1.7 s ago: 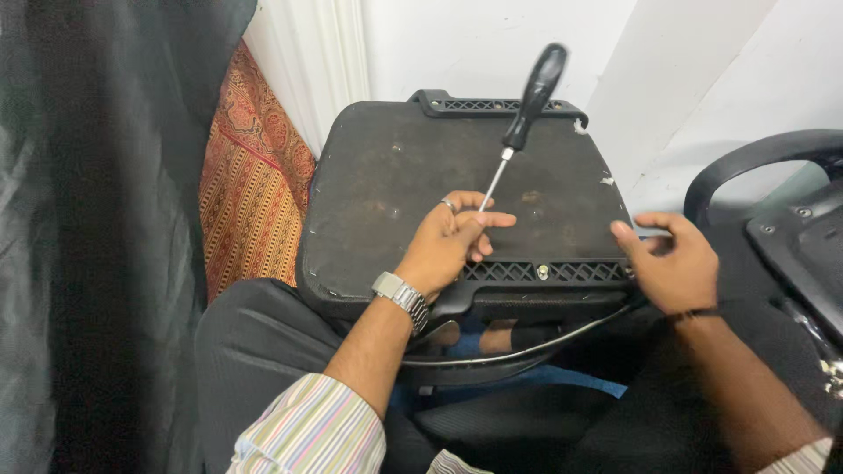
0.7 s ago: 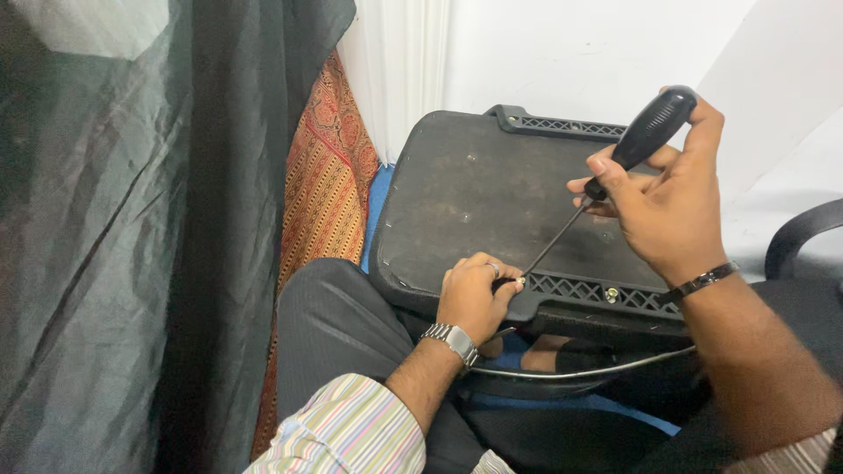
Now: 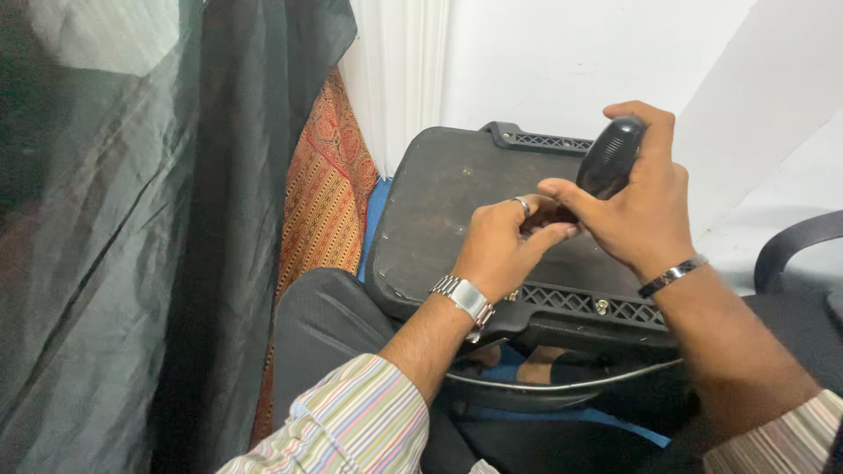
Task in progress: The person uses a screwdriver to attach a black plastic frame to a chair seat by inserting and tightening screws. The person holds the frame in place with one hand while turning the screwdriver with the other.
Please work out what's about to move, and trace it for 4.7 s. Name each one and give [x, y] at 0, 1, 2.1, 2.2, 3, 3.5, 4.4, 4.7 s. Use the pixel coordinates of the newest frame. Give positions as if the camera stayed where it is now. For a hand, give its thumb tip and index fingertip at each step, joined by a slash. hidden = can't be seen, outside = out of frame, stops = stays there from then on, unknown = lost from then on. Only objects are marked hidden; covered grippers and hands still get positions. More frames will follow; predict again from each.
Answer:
black-handled screwdriver: [590, 184] [556, 191] [567, 200] [569, 193] [554, 202] [554, 200] [562, 193] [556, 190]
left hand: [572, 225]/[562, 206] [561, 218]/[548, 191] [563, 229]/[562, 183] [561, 232]/[560, 192] [505, 283]/[512, 276] [544, 269]/[532, 247] [567, 217]/[558, 188] [563, 214]/[553, 179]
right hand: [544, 183]/[615, 110] [556, 166]/[579, 119] [566, 187]/[583, 135] [561, 192]/[576, 131] [558, 187]/[572, 118] [542, 168]/[597, 118] [562, 176]/[574, 107] [563, 177]/[570, 112]

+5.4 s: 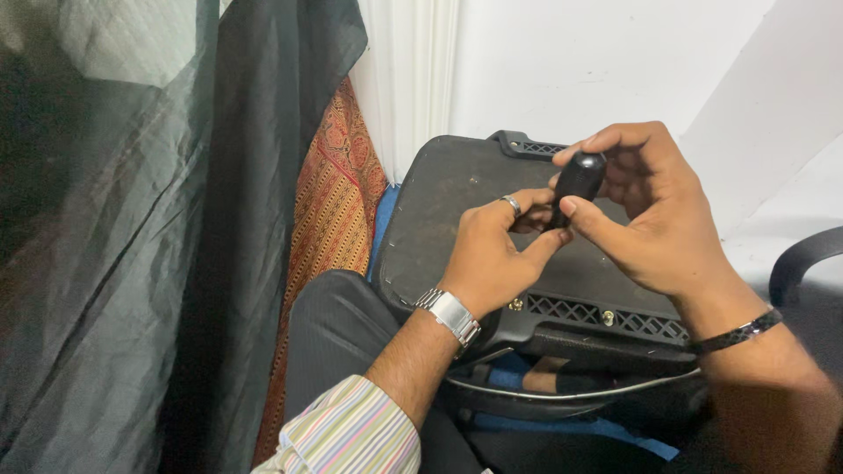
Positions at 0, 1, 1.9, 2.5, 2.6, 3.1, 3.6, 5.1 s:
black-handled screwdriver: [564, 208] [556, 206] [559, 221] [560, 234] [557, 233] [560, 231] [554, 228] [550, 227]
left hand: [570, 232]/[560, 196] [562, 230]/[551, 201] [560, 252]/[553, 226] [539, 281]/[540, 270] [533, 289]/[532, 277] [529, 305]/[523, 298] stops
right hand: [563, 205]/[588, 149] [560, 202]/[584, 140] [565, 198]/[579, 146] [547, 203]/[576, 150] [553, 204]/[567, 158] [577, 192]/[575, 150] [563, 198]/[579, 147] [556, 194]/[562, 144]

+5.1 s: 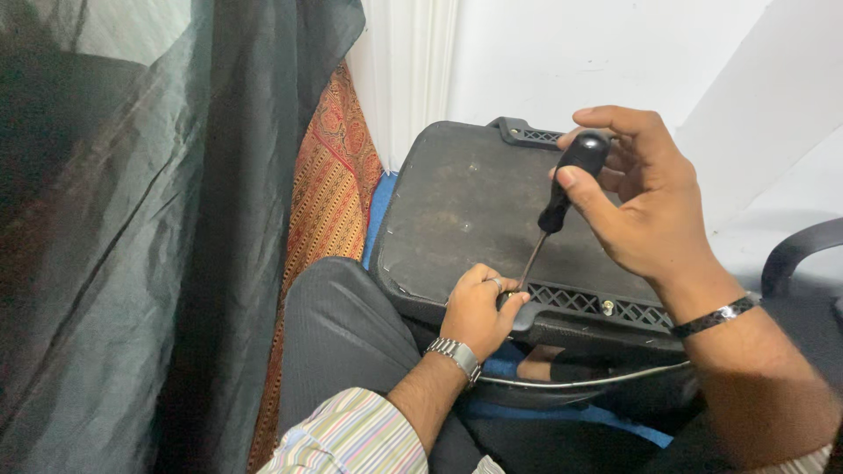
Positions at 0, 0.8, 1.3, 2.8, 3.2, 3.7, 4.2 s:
black-handled screwdriver: [555, 213] [560, 213] [554, 208] [568, 201] [566, 199] [570, 205] [574, 210]
left hand: [525, 297]/[514, 287] [525, 296]/[519, 289] [582, 219]/[563, 193] [574, 220]/[561, 185] [568, 220]/[561, 172] [583, 227]/[570, 176] [577, 233]/[565, 169]
right hand: [562, 179]/[569, 127] [571, 178]/[569, 126] [574, 170]/[577, 125] [561, 185]/[582, 128] [576, 187]/[593, 135] [571, 185]/[587, 130] [571, 197]/[583, 142]

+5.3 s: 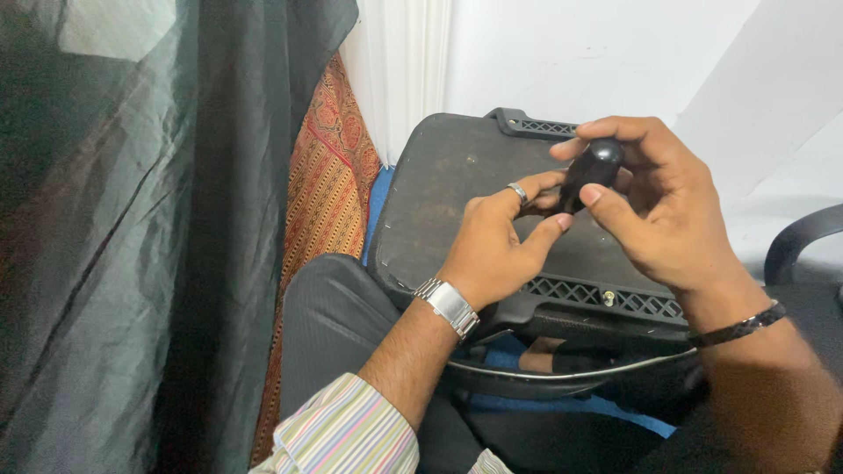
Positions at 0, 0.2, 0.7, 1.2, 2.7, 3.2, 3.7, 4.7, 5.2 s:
black-handled screwdriver: [572, 198] [566, 200] [560, 203] [563, 197] [558, 206] [571, 208] [570, 207] [562, 208] [553, 213]
left hand: [570, 218]/[566, 172] [571, 229]/[564, 186] [578, 231]/[560, 200] [560, 222]/[557, 197] [522, 292]/[513, 286] [522, 305]/[517, 281] [543, 282]/[528, 247] [563, 246]/[561, 223] [543, 250]/[542, 238]
right hand: [578, 192]/[584, 138] [573, 194]/[585, 134] [562, 197]/[582, 129] [571, 187]/[599, 126] [568, 172]/[580, 119] [570, 174]/[599, 116] [567, 174]/[629, 123] [558, 212]/[576, 147] [564, 206]/[571, 137]

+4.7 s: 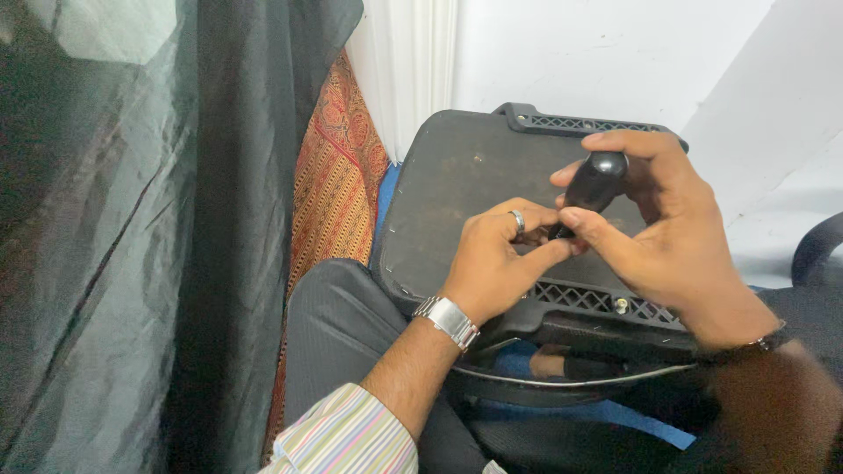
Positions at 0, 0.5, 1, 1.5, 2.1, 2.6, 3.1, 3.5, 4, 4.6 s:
black-handled screwdriver: [574, 211] [565, 216] [548, 225] [555, 219] [581, 211] [576, 213] [586, 215] [571, 206] stops
left hand: [575, 250]/[573, 225] [554, 253]/[553, 241] [533, 289]/[532, 276] [530, 298]/[527, 280] [533, 312]/[522, 287] [531, 311]/[518, 286] [571, 257]/[552, 221] [576, 236]/[563, 217] [555, 229]/[559, 210] [563, 236]/[564, 213]
right hand: [570, 216]/[589, 148] [576, 209]/[584, 137] [546, 211]/[553, 141] [556, 206]/[565, 133] [610, 182]/[615, 119] [576, 179]/[626, 122] [594, 200]/[623, 122] [569, 209]/[574, 140] [556, 204]/[553, 130] [551, 188]/[601, 140]

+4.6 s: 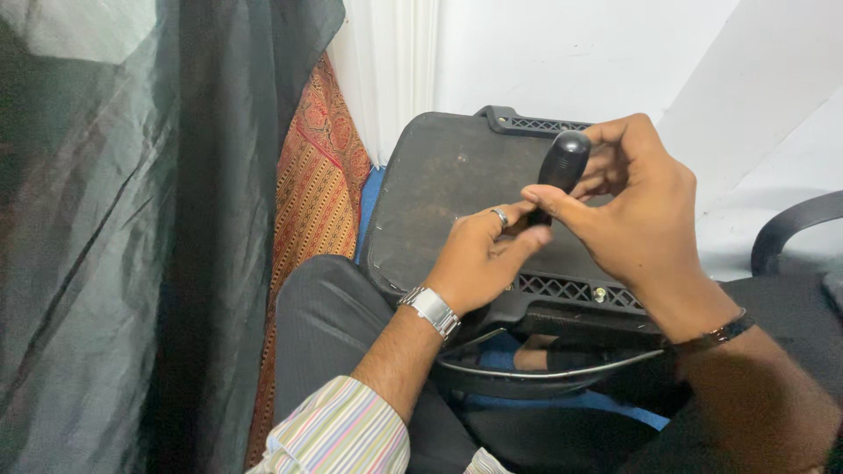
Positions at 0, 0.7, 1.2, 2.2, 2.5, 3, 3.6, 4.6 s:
black-handled screwdriver: [547, 204] [536, 230] [546, 230] [676, 199] [667, 209] stops
left hand: [542, 234]/[543, 212] [520, 273]/[523, 277] [524, 275]/[525, 270] [612, 287]/[616, 277] [610, 288]/[616, 279] [591, 294]/[612, 283] [635, 266]/[627, 241] [663, 233]/[661, 214]
right hand: [530, 187]/[575, 141] [536, 231]/[519, 183] [534, 228]/[543, 171] [657, 161]/[712, 95] [649, 172]/[701, 106] [650, 168]/[704, 100] [637, 184]/[730, 117] [675, 201]/[692, 135]

